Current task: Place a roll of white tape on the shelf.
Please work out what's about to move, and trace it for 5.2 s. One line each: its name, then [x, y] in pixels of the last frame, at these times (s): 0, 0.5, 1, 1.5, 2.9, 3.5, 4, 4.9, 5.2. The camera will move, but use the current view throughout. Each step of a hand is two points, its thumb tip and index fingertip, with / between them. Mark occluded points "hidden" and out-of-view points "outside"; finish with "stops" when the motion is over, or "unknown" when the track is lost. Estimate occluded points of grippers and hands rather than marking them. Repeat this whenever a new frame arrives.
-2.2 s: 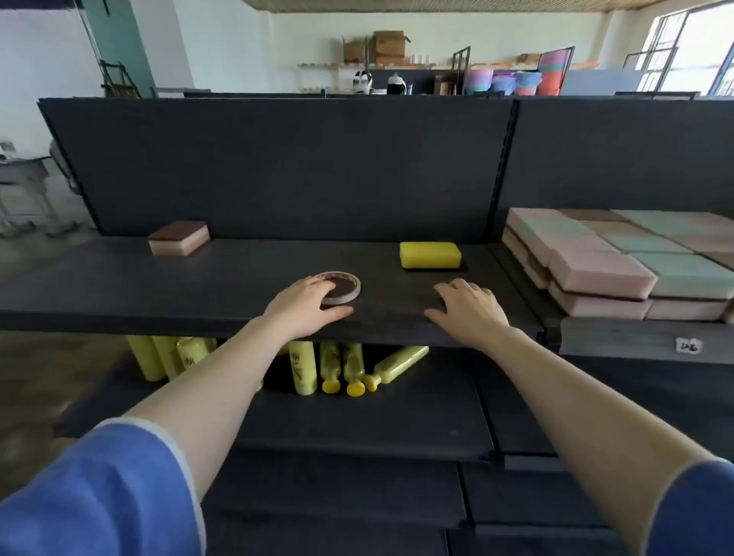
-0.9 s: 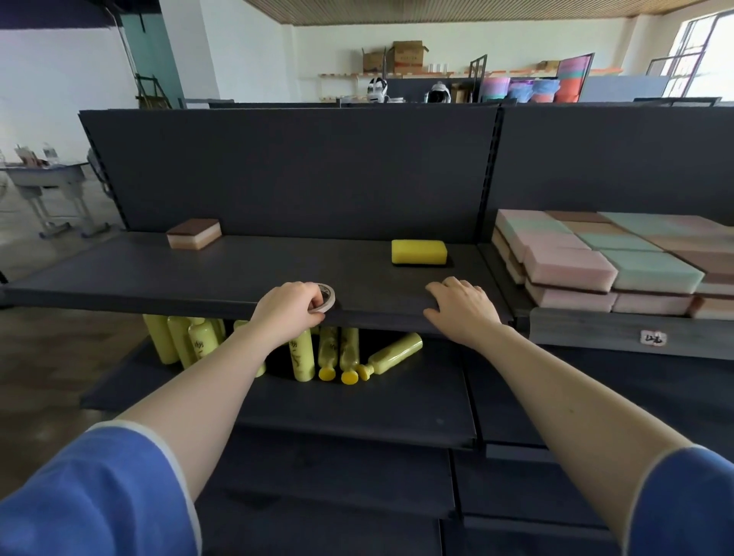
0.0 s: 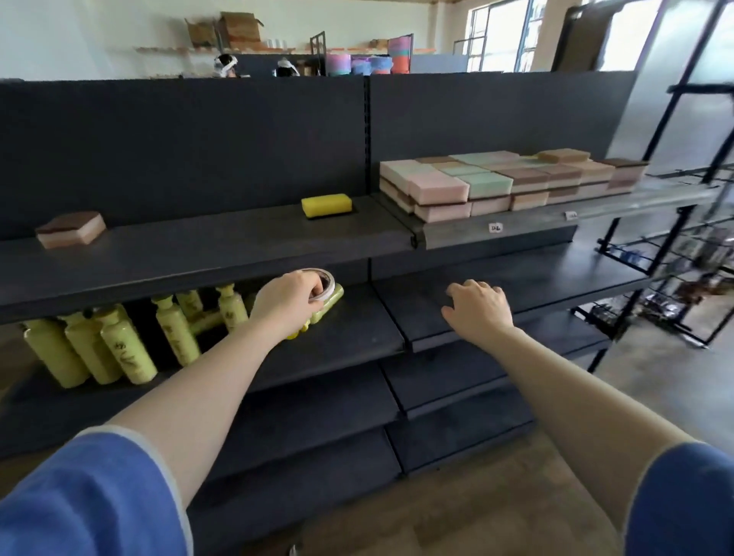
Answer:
white tape roll: [313, 284] [478, 306] [701, 314] outside outside outside outside hidden hidden
left hand: [322, 296]/[316, 291] [488, 322]/[479, 313] [717, 331]/[705, 321] outside outside outside outside unknown
right hand: [446, 302]/[450, 290] [634, 362]/[635, 354] outside outside outside outside unknown

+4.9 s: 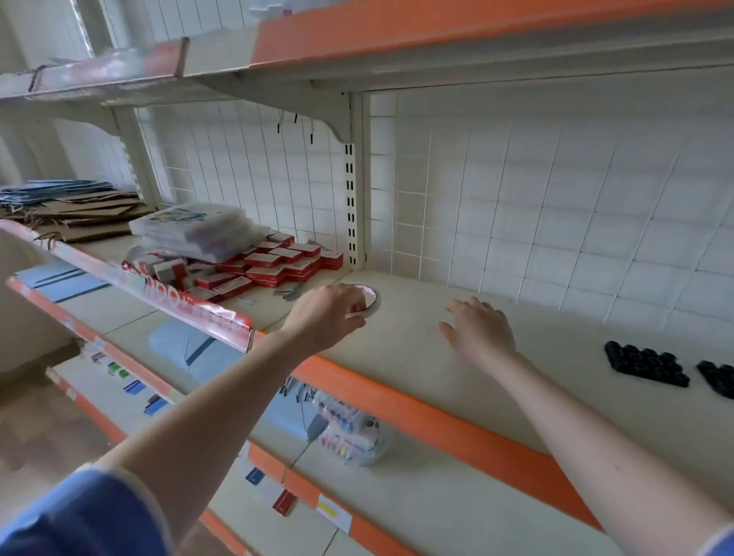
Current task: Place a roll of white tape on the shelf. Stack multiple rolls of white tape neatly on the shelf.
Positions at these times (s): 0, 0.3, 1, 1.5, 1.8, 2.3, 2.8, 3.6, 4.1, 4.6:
white tape roll: [357, 299] [371, 282] stops
left hand: [364, 316]/[359, 308] [371, 293]/[369, 287] [379, 281]/[367, 288] [376, 287]/[377, 286] [377, 287]/[376, 288] [385, 284]/[390, 274] [519, 340]/[514, 318] outside outside unknown
right hand: [442, 316]/[450, 307] [439, 309]/[450, 301] [443, 304]/[454, 300] [449, 305]/[460, 300] [452, 305]/[464, 304] [481, 312]/[493, 312] [685, 397]/[696, 388] outside unknown

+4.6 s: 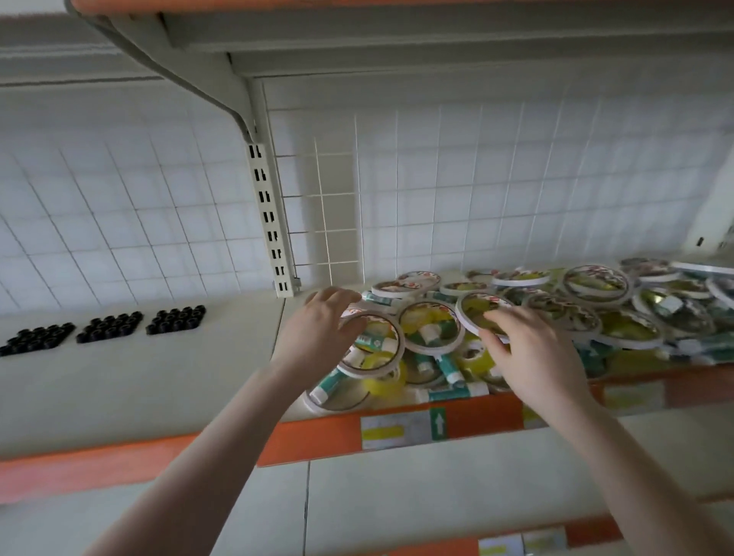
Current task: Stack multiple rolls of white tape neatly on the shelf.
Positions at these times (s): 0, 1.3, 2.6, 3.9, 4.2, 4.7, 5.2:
white tape roll: hidden [329, 289] outside outside outside outside outside
white tape roll: [486, 313] [450, 299] [68, 331] outside outside outside outside
left hand: [366, 311]/[361, 291] [341, 300]/[341, 298] outside outside outside outside outside
right hand: [484, 329]/[489, 317] [453, 323]/[448, 306] outside outside outside outside outside

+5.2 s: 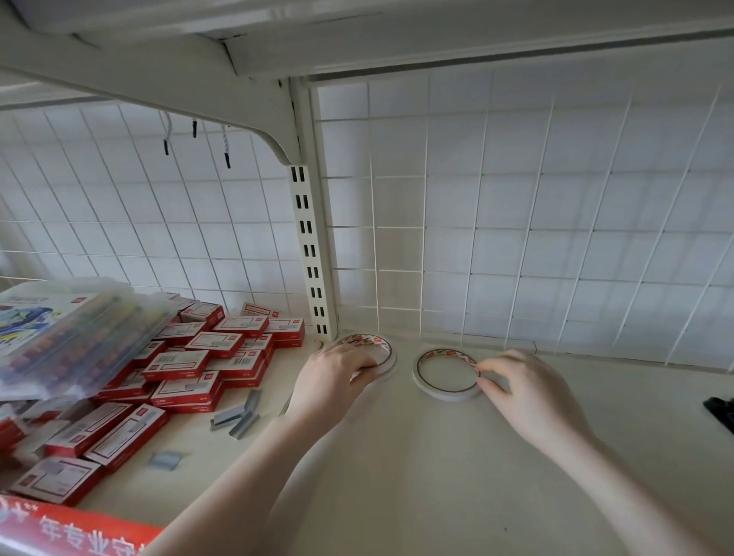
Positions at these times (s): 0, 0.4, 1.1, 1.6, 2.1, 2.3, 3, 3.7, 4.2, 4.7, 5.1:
left hand: [377, 364]/[374, 365] [383, 366]/[370, 371] [379, 363]/[365, 374] [379, 369]/[376, 365] [382, 368]/[375, 369] [390, 368]/[374, 371] [386, 363]/[375, 366] [390, 358]/[380, 359] [414, 434]/[400, 407] [600, 508]/[573, 461] outside
right hand: [480, 372]/[474, 363] [482, 370]/[477, 365] [487, 372]/[483, 361] [487, 371]/[483, 360] [487, 373]/[486, 362] [488, 371]/[489, 365] [490, 371]/[491, 371] [515, 374]/[517, 378] [613, 436]/[602, 424] outside outside

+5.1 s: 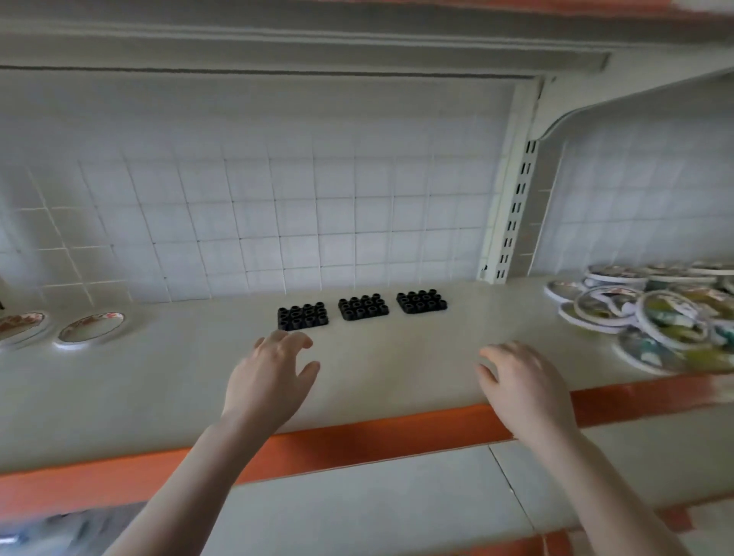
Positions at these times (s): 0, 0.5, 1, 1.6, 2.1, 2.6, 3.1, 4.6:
white tape roll: [673, 319] [673, 319] [677, 314] [692, 293] [730, 295] [674, 283] [471, 291] [70, 323]
white tape roll: [608, 304] [608, 304] [608, 304] [608, 304] [613, 305] [582, 293] [375, 322] outside
left hand: [317, 349]/[310, 329] [496, 312]/[483, 296] [540, 299]/[526, 286] [586, 301]/[572, 289] [654, 317]/[629, 324] [621, 306]/[596, 315] [405, 343]/[393, 349] outside
right hand: [483, 361]/[487, 362] [641, 345]/[642, 337] [655, 343]/[665, 342] [696, 327]/[698, 317] [731, 334]/[733, 312] [681, 314]/[681, 300] [482, 329]/[481, 321] [76, 336]/[87, 334]

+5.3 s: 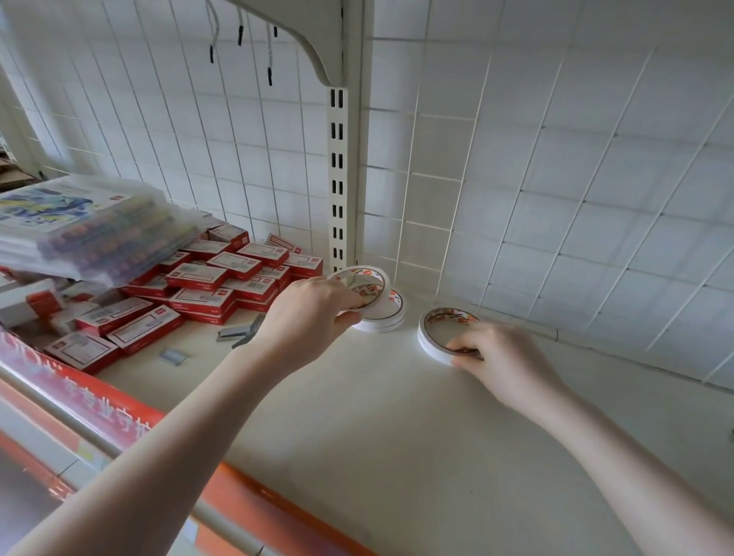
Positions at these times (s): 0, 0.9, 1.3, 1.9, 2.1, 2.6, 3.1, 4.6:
white tape roll: [359, 289] [374, 295] [377, 296] [378, 299] [378, 299] [378, 299] [378, 299] hidden
left hand: [362, 307]/[359, 302] [380, 307]/[380, 304] [382, 307]/[376, 309] [383, 317]/[377, 325] [384, 315]/[377, 323] [383, 321]/[393, 294] [436, 387]/[436, 346] unknown
right hand: [452, 352]/[445, 348] [481, 355]/[485, 350] [510, 387]/[511, 366] [516, 376]/[514, 369] [515, 372]/[512, 366] [513, 360]/[511, 364] [637, 455]/[638, 440] unknown

